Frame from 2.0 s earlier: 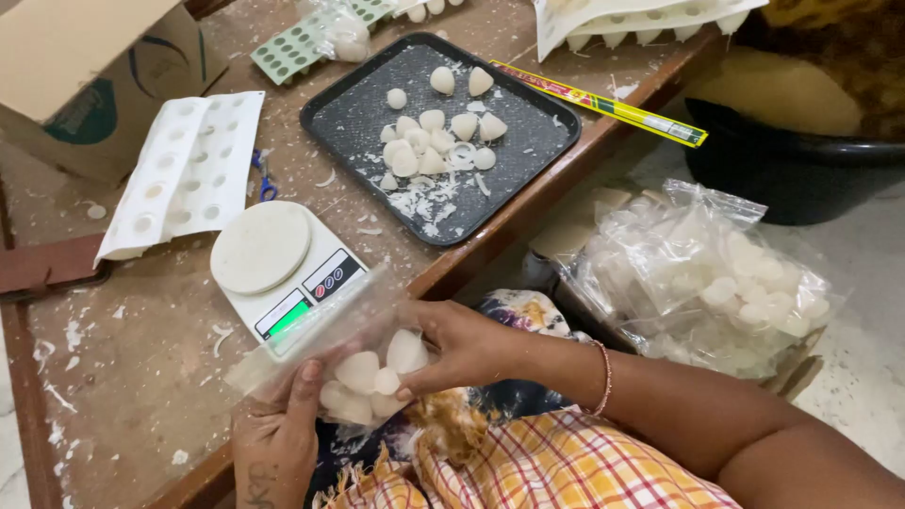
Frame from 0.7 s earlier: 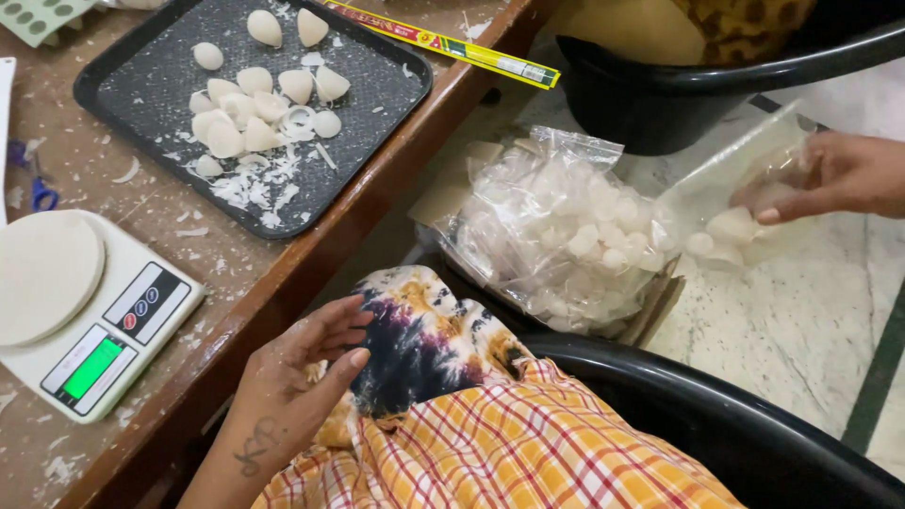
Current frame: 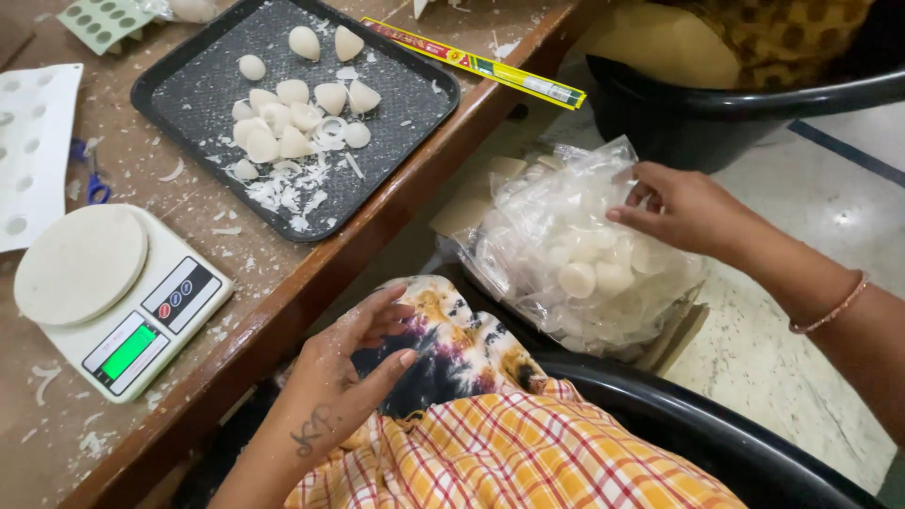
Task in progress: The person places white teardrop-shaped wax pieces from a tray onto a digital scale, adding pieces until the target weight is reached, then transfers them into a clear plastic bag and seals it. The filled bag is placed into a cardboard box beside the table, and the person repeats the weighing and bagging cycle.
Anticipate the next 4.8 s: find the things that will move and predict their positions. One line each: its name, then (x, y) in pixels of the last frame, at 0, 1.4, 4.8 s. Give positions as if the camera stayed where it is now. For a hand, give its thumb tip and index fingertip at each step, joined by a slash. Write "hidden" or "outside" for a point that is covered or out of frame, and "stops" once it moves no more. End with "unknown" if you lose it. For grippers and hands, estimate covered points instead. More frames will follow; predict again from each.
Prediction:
left hand: (411, 354)/(399, 284) (300, 386)/(296, 332) outside
right hand: (610, 221)/(623, 178) (593, 274)/(562, 204) unknown

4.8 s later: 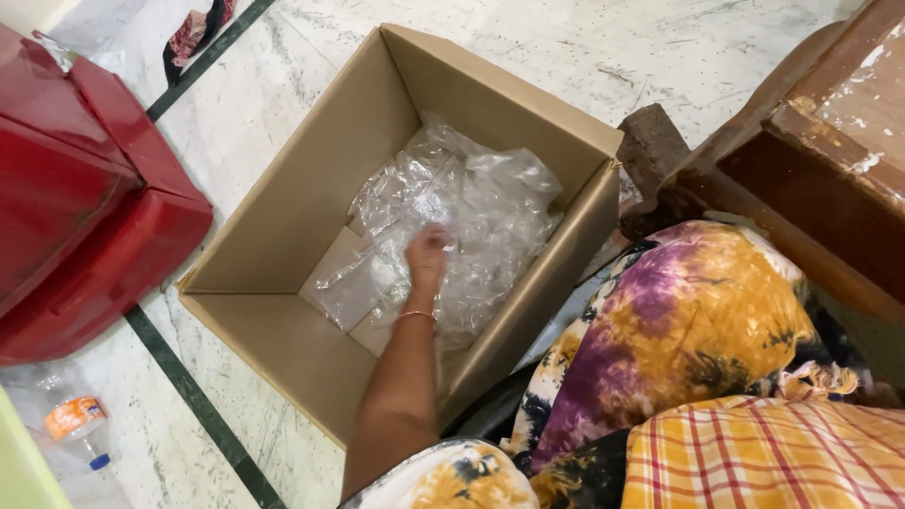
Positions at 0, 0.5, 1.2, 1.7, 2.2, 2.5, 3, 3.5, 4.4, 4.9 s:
empty clear plastic bag: hidden (416, 257) (670, 144) outside outside outside outside outside outside outside
left hand: (433, 230)/(435, 225) (435, 265)/(430, 266) (665, 180)/(608, 58) outside outside outside outside outside outside outside

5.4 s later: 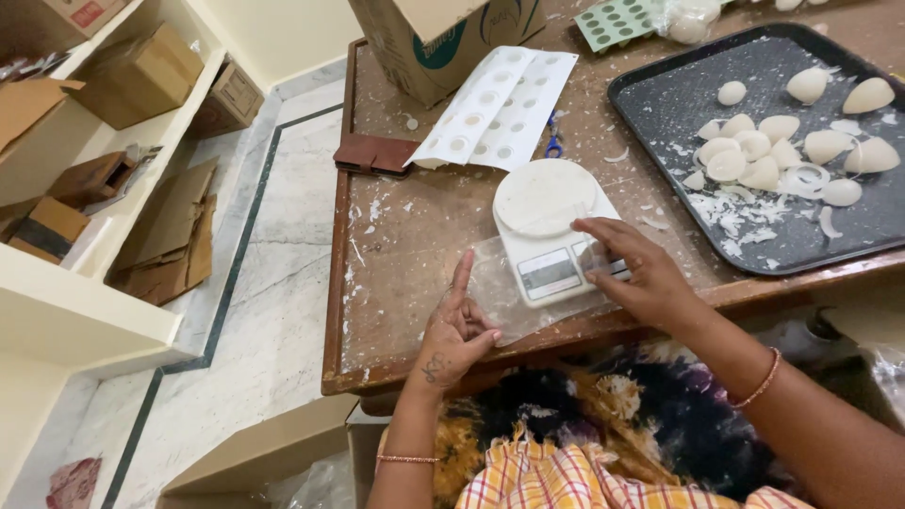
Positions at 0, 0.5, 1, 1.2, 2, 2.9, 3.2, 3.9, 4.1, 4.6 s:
empty clear plastic bag: (534, 284) (519, 286) (515, 274) (528, 268) (536, 267) (425, 285) (417, 290) (410, 294) stops
white teardrop wax piece: hidden (762, 172) (762, 172) (762, 172) (762, 172) (762, 172) (762, 172) (666, 162) (536, 208) (501, 194)
left hand: (500, 336)/(467, 253) (486, 311)/(451, 260) (596, 280)/(569, 273) (589, 272)/(567, 275) (527, 271)/(521, 280) (458, 285)/(453, 290) (455, 289)/(450, 295) stops
right hand: (588, 275)/(575, 222) (587, 271)/(584, 216) (584, 286)/(580, 230) (584, 287)/(579, 237) (590, 264)/(593, 260) (582, 284)/(572, 277) (657, 221)/(655, 204) (655, 187)/(672, 152) (545, 228)/(535, 195) (595, 169)/(594, 142)

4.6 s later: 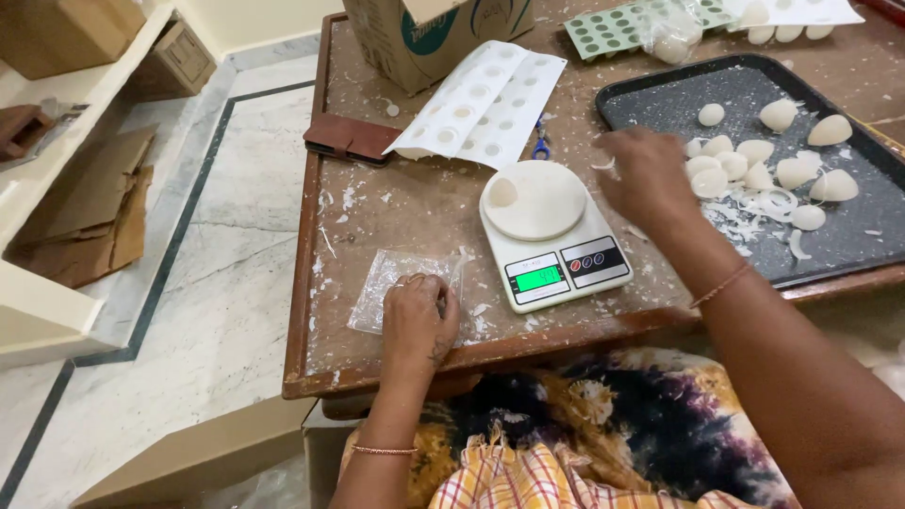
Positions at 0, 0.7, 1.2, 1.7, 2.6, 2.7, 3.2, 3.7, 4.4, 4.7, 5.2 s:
white teardrop wax piece: (708, 182) (634, 165) (531, 178) stops
white teardrop wax piece: (701, 168) (701, 168) (701, 168) (700, 167) (699, 165) (647, 169) (525, 208) stops
white teardrop wax piece: (731, 165) (731, 165) (731, 165) (731, 165) (731, 165) (731, 165) (731, 165) (740, 166) (748, 166) (759, 160) (764, 161)
right hand: (598, 175)/(599, 147) (621, 180)/(648, 145) (550, 192)/(539, 158) (702, 167)/(685, 157) (687, 184)/(702, 156) (640, 184)/(654, 151) (548, 209)/(546, 175) (759, 187)/(729, 150) (733, 174)/(741, 154) (752, 169)/(753, 148) (760, 157)/(756, 154)

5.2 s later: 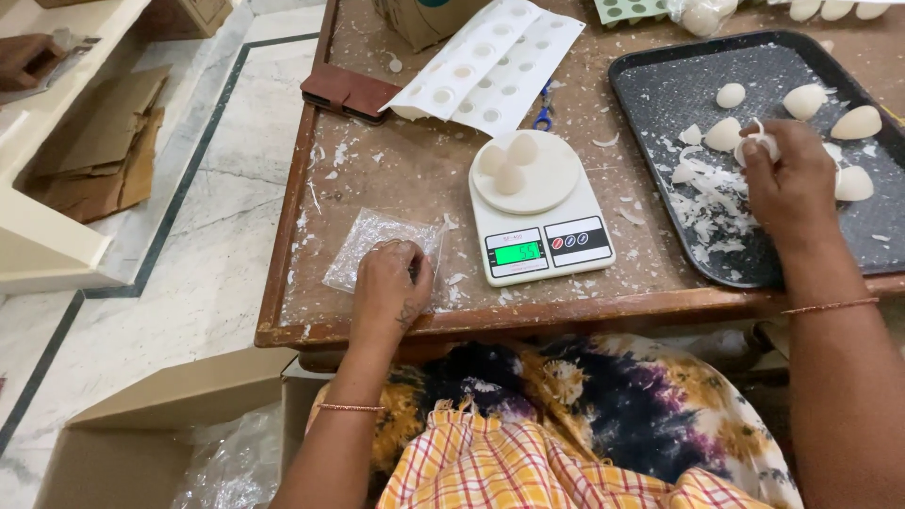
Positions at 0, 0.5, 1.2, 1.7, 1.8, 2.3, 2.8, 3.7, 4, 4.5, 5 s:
white teardrop wax piece: (758, 148) (754, 151) (736, 156) (735, 163) (739, 166) (747, 159) (753, 164) (616, 171) (571, 174) (541, 167) (540, 169)
right hand: (755, 144)/(751, 140) (755, 142)/(744, 148) (727, 149)/(722, 151) (750, 157)/(718, 164) (757, 165)/(724, 169) (743, 150)/(738, 141) (730, 155)/(739, 158) (713, 155)/(692, 146) (565, 193)/(557, 147) (539, 185)/(534, 147) (716, 137)/(728, 110)

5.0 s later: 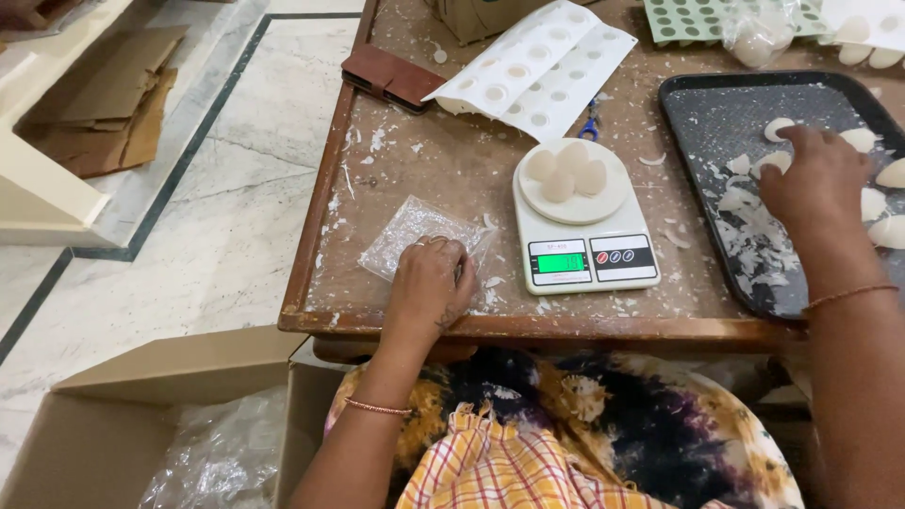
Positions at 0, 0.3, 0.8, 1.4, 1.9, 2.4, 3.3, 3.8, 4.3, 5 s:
white teardrop wax piece: (774, 164) (774, 168) (789, 151) (789, 141) (802, 140) (649, 151) (608, 163) stops
small white wax piece: (864, 258) (864, 258) (864, 258) (864, 258) (864, 258) (864, 258) (864, 258) (859, 256) (854, 255) (622, 207)
right hand: (766, 167)/(783, 142) (771, 182)/(788, 162) (772, 171)/(801, 154) (782, 159)/(811, 135) (811, 149)/(834, 115) (644, 167)/(668, 112) (751, 239)/(759, 222) (859, 254)/(867, 224) (847, 259)/(869, 244) (619, 219)/(629, 173)

